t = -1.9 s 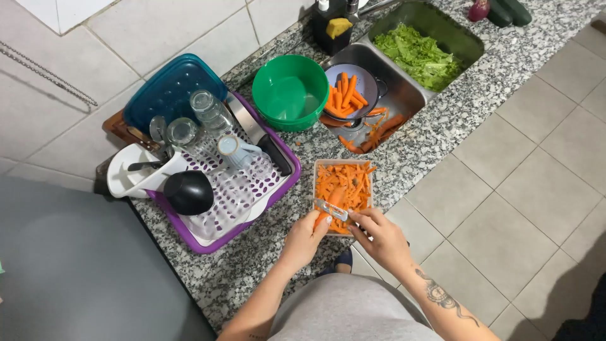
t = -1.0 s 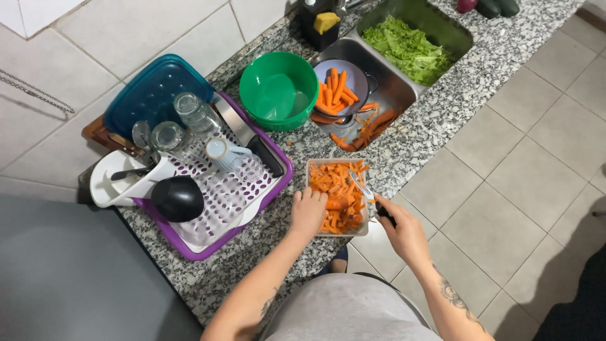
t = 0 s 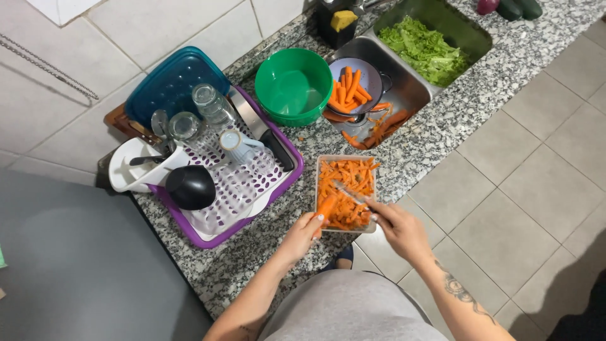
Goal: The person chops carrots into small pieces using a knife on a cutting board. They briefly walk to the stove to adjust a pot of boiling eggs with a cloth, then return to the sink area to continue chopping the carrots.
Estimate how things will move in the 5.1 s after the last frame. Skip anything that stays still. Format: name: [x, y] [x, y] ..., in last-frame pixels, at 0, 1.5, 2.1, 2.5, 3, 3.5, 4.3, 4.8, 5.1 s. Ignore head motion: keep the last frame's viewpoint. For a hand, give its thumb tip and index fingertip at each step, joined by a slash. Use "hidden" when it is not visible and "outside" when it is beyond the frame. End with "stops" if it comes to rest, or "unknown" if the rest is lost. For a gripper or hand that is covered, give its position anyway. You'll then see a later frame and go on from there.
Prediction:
black-handled vegetable peeler: [363, 203] [357, 191] [358, 206] [364, 201] [355, 212] [367, 199] [349, 186] [351, 216] [353, 211]
thick carrot: [325, 209] [338, 215] [332, 213] [333, 211] [330, 210] [328, 209] [331, 209] [326, 215] [326, 212]
left hand: [321, 216]/[326, 220] [343, 224]/[336, 216] [331, 219]/[330, 231] [330, 222]/[330, 228] [325, 211]/[331, 217] [322, 212]/[334, 222] [330, 219]/[332, 219] [326, 215]/[330, 226] [326, 216]/[333, 225]
right hand: [373, 216]/[367, 202] [351, 197]/[352, 207] [369, 221]/[361, 208] [373, 212]/[366, 200] [366, 226]/[358, 213] [375, 212]/[371, 200] [355, 196]/[348, 194] [355, 225]/[353, 212] [358, 221]/[355, 208]

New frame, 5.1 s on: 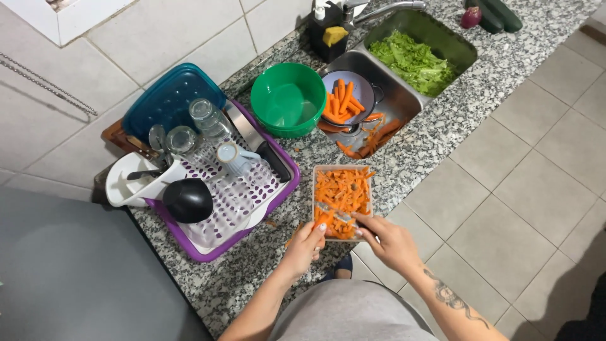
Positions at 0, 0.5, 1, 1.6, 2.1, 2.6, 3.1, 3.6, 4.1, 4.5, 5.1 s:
black-handled vegetable peeler: [350, 220] [363, 203] [354, 194] [364, 204] [349, 217] [354, 210] [360, 208] [351, 213] [354, 216] [351, 214] [343, 203]
thick carrot: [324, 222] [324, 220] [331, 217] [325, 217] [323, 225] [322, 221] [323, 221] [323, 224] [340, 230] [338, 229] [325, 215]
left hand: [324, 225]/[331, 234] [317, 220]/[331, 232] [324, 228]/[327, 229] [320, 227]/[320, 229] [319, 224]/[329, 232] [318, 223]/[327, 232] [318, 222]/[329, 233] [318, 222]/[328, 237] [325, 232]/[338, 222] [324, 231]/[336, 222] [316, 223]/[314, 214]
right hand: [356, 230]/[352, 217] [366, 212]/[363, 200] [356, 207]/[354, 196] [370, 216]/[367, 203] [354, 229]/[349, 214] [357, 225]/[353, 211] [361, 218]/[360, 205] [359, 223]/[353, 209] [344, 244]/[354, 221] [343, 227]/[353, 224] [344, 203]/[342, 216]

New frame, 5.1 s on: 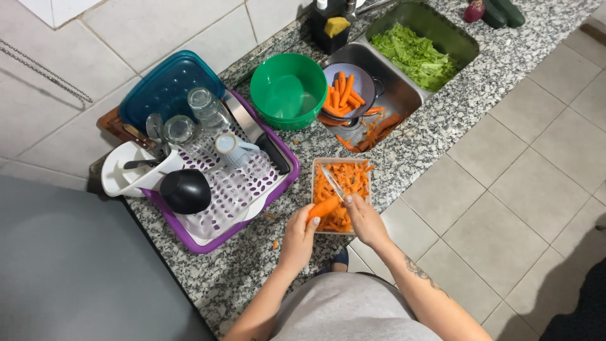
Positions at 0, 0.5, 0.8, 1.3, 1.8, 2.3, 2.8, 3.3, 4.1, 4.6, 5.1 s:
black-handled vegetable peeler: [343, 195] [353, 199] [367, 210] [426, 133] [370, 205] [468, 240] [437, 239] [468, 248] [385, 194] [439, 186] [485, 179]
thick carrot: [324, 207] [329, 212] [345, 215] [396, 123] [362, 104] stops
plastic container of carrot peels: [342, 195] [342, 195] [342, 195] [342, 195] [342, 192] [438, 218] [415, 224] [437, 221] [355, 195] [351, 185] [347, 177]
tapered unpeeled carrot: [346, 143] [346, 143] [346, 143] [346, 143] [346, 143] [346, 143] [346, 143] [346, 143] [346, 143] [352, 133] [360, 121]
left hand: [316, 215]/[314, 205] [311, 216]/[317, 213] [325, 214]/[332, 209] [313, 204]/[308, 192] [300, 217]/[272, 207] [344, 182]/[322, 163] [416, 196]/[418, 179] [454, 243]/[456, 224] [343, 177]/[345, 163] [349, 151]/[352, 153] [363, 127]/[358, 121]
right hand: [344, 194]/[342, 208] [344, 208]/[346, 205] [351, 216]/[355, 208] [407, 118]/[413, 113] [369, 210]/[367, 194] [461, 244]/[465, 237] [432, 250]/[432, 237] [460, 257]/[457, 245] [404, 211]/[384, 195] unknown

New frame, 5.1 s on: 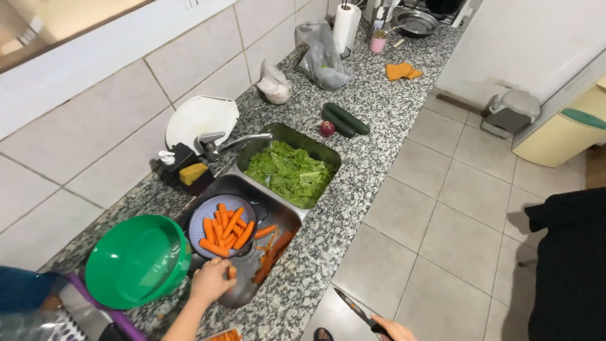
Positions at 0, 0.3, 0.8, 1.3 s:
black-handled vegetable peeler: [365, 317] [302, 335] [302, 299] hidden
tapered unpeeled carrot: [231, 272] [209, 302] [314, 245] [422, 144]
left hand: [234, 280]/[230, 273] [211, 307]/[209, 298] [321, 249]/[310, 231] [430, 146]/[420, 143]
right hand: [385, 336]/[372, 317] outside/[303, 330] [368, 282]/[358, 271] [526, 194]/[519, 193]

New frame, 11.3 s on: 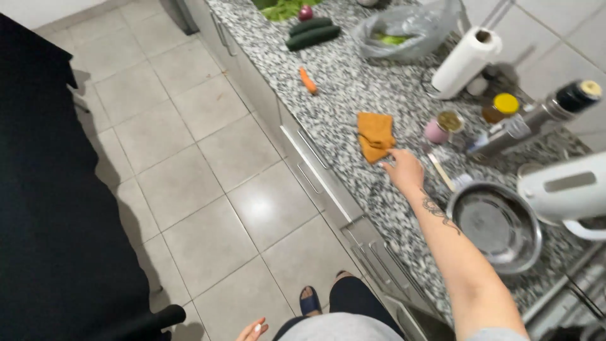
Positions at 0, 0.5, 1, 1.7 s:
tapered unpeeled carrot: [308, 81] [308, 81] [284, 55] outside
right hand: [382, 161]/[388, 149] [375, 113]/[380, 110] [280, 55]/[287, 57] outside

